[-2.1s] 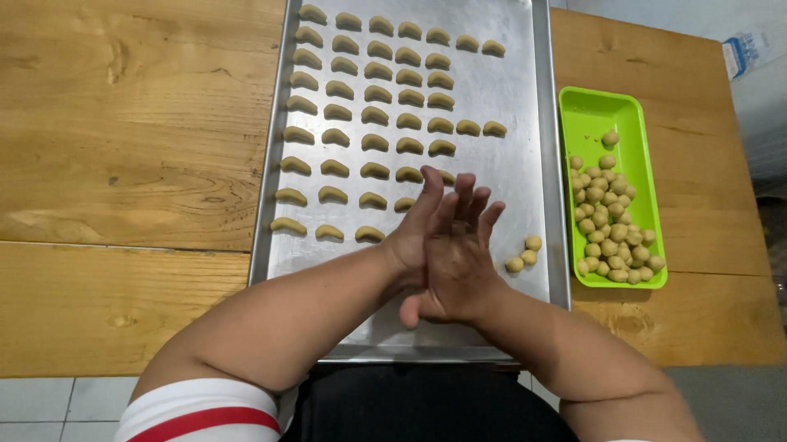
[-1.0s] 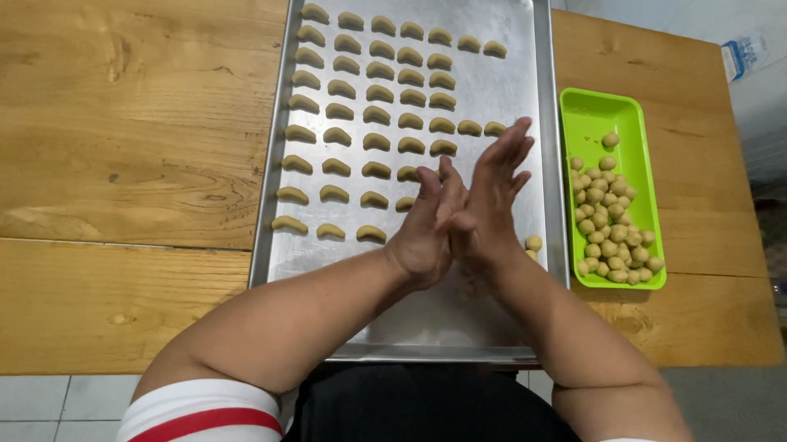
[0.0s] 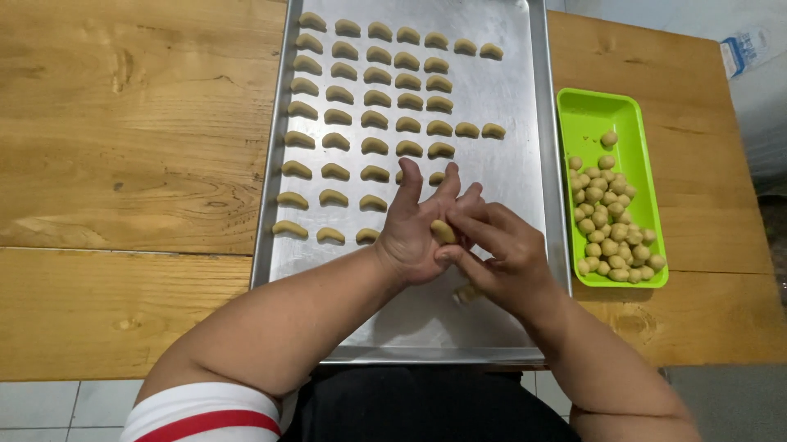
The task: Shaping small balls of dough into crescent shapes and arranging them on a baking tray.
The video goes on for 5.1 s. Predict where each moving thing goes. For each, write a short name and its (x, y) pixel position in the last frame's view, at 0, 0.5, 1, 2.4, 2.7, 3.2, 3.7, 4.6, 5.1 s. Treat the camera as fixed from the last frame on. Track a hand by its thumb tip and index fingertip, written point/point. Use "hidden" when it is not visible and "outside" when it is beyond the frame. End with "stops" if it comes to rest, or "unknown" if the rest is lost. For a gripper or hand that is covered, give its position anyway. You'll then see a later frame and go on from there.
small piece of yellow dough: (441, 231) (461, 157) (474, 106) (469, 110) stops
small piece of yellow dough: hidden hidden (470, 266) (445, 239) (448, 240) (453, 243) (458, 246) hidden hidden
left hand: (395, 161)/(461, 162) (478, 198)/(485, 172) (474, 190)/(458, 173) (450, 180)/(481, 192) (413, 167)/(460, 182) (428, 176)/(515, 167) (415, 172)/(489, 169) (427, 180)/(494, 186) (420, 181)/(486, 175)
right hand: (437, 247)/(448, 211) (464, 240)/(464, 252) (479, 110)/(481, 98) (441, 251)/(447, 229) (416, 305)/(427, 182) (425, 268)/(496, 153) (430, 271)/(494, 164) (409, 329)/(461, 197) (417, 302)/(482, 176)

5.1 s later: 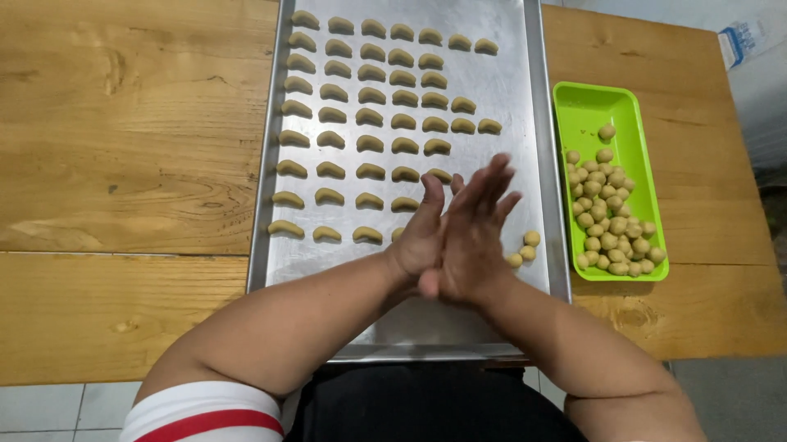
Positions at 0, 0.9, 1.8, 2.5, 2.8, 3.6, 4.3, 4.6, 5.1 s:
small piece of yellow dough: hidden (450, 243) hidden (516, 128) stops
small piece of yellow dough: (531, 238) (531, 238) (531, 238) (531, 238) (531, 238) (449, 238) hidden hidden hidden
left hand: (415, 177)/(482, 170) (406, 157)/(507, 168) (492, 213)/(473, 193) (510, 232)/(478, 204) (508, 232)/(477, 205) (444, 178)/(472, 193) (424, 174)/(476, 170) (417, 173)/(481, 176) (418, 179)/(492, 185)
right hand: (414, 299)/(477, 171) (426, 244)/(510, 133) (467, 258)/(468, 265) (522, 131)/(521, 118) (519, 141)/(526, 113) (442, 250)/(450, 230) (449, 247)/(504, 141) (446, 254)/(506, 147) (415, 332)/(459, 202)

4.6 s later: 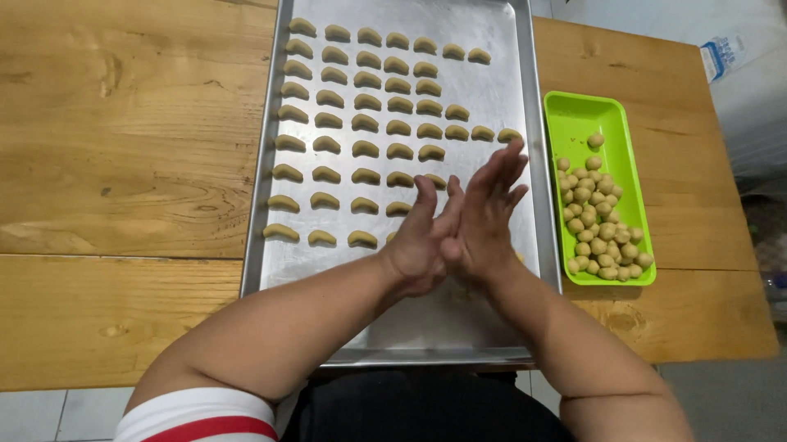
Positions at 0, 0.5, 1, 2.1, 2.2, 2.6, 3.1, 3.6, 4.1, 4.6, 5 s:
small piece of yellow dough: hidden hidden hidden hidden hidden (443, 247) (441, 239) (464, 215) (488, 190) (483, 112) (481, 112)
left hand: (411, 178)/(473, 183) (412, 183)/(483, 190) (427, 182)/(485, 177) (414, 184)/(483, 186) (415, 186)/(484, 186) (412, 173)/(478, 168) (391, 170)/(458, 174) (496, 223)/(468, 165) (467, 196)/(452, 187) (475, 202)/(465, 195) (476, 215)/(467, 199)
right hand: (438, 258)/(498, 154) (408, 336)/(452, 207) (427, 211)/(505, 154) (407, 324)/(454, 194) (442, 243)/(504, 148) (425, 275)/(486, 162) (441, 265)/(463, 205) (451, 261)/(452, 261) (480, 197)/(480, 185) (489, 114)/(488, 104) (484, 116)/(482, 108)

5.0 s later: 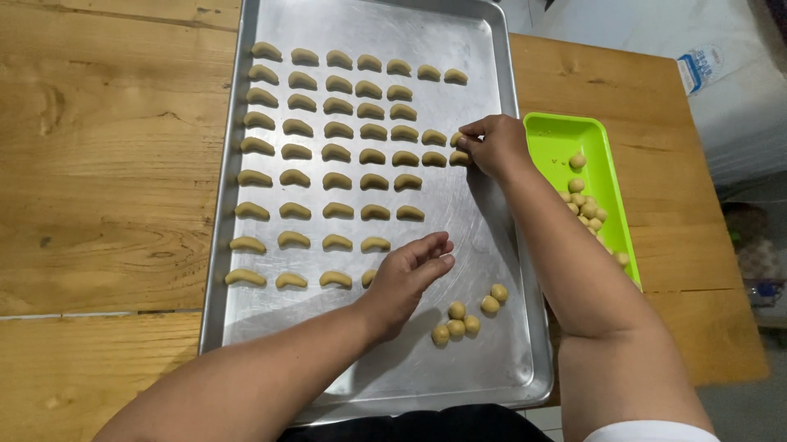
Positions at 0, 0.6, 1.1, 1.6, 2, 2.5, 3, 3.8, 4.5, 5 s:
small piece of yellow dough: (456, 311) (456, 314) (411, 286) hidden hidden hidden hidden hidden hidden hidden
left hand: (454, 258)/(445, 235) (442, 242)/(437, 224) (408, 220)/(448, 227) (340, 208)/(444, 200) (352, 207)/(444, 204) (366, 258)/(456, 203) (354, 363)/(442, 214) (362, 335)/(451, 220) (374, 286)/(462, 212) (358, 279)/(444, 220)
right hand: (462, 140)/(461, 131) (463, 325)/(460, 302) (407, 293)/(414, 275) (398, 237)/(456, 174) (365, 389)/(414, 239) (402, 297)/(471, 179) (354, 402)/(409, 256) (398, 311)/(478, 186) (384, 319)/(458, 209) (383, 344)/(446, 214)

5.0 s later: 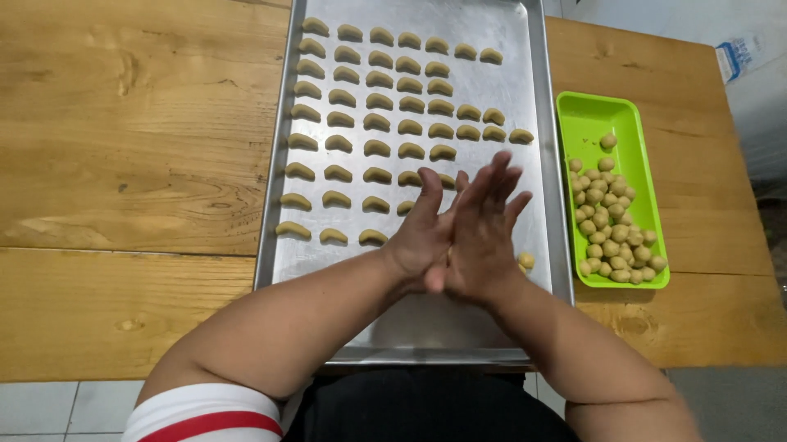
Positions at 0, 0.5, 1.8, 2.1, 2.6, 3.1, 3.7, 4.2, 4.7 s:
left hand: (405, 221)/(483, 176) (406, 302)/(483, 164) (422, 185)/(488, 183) (424, 158)/(508, 167) (411, 161)/(472, 186) (421, 159)/(493, 183) (428, 180)/(484, 183) (417, 280)/(495, 158) (420, 187)/(481, 180)
right hand: (422, 288)/(486, 170) (422, 293)/(489, 170) (439, 254)/(512, 141) (439, 269)/(486, 152) (449, 252)/(438, 245) (443, 258)/(449, 155) (452, 259)/(517, 146) (407, 348)/(455, 209) (458, 249)/(527, 146)

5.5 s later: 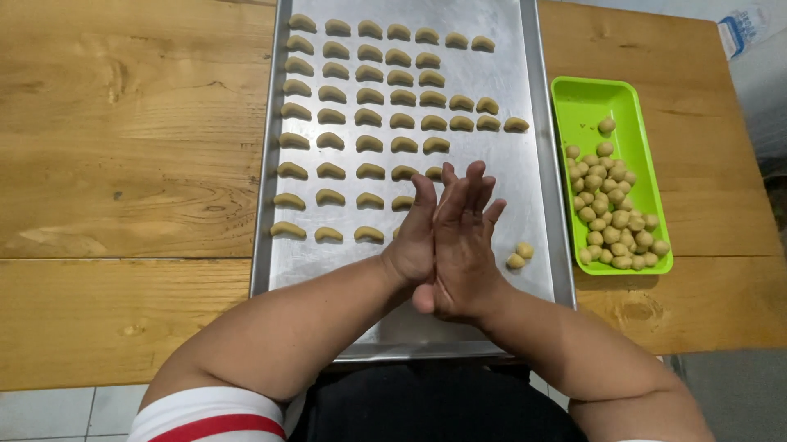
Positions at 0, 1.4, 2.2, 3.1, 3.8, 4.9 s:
small piece of yellow dough: hidden (527, 126) (521, 101) (522, 108) stops
left hand: (420, 174)/(487, 161) (489, 206)/(469, 191) (487, 225)/(486, 204) (456, 186)/(491, 196) (420, 180)/(484, 169) (419, 179)/(493, 184)
right hand: (412, 317)/(460, 181) (522, 133)/(531, 120) (527, 103)/(527, 88) (438, 257)/(447, 240) (429, 234)/(496, 162) (409, 323)/(463, 192)

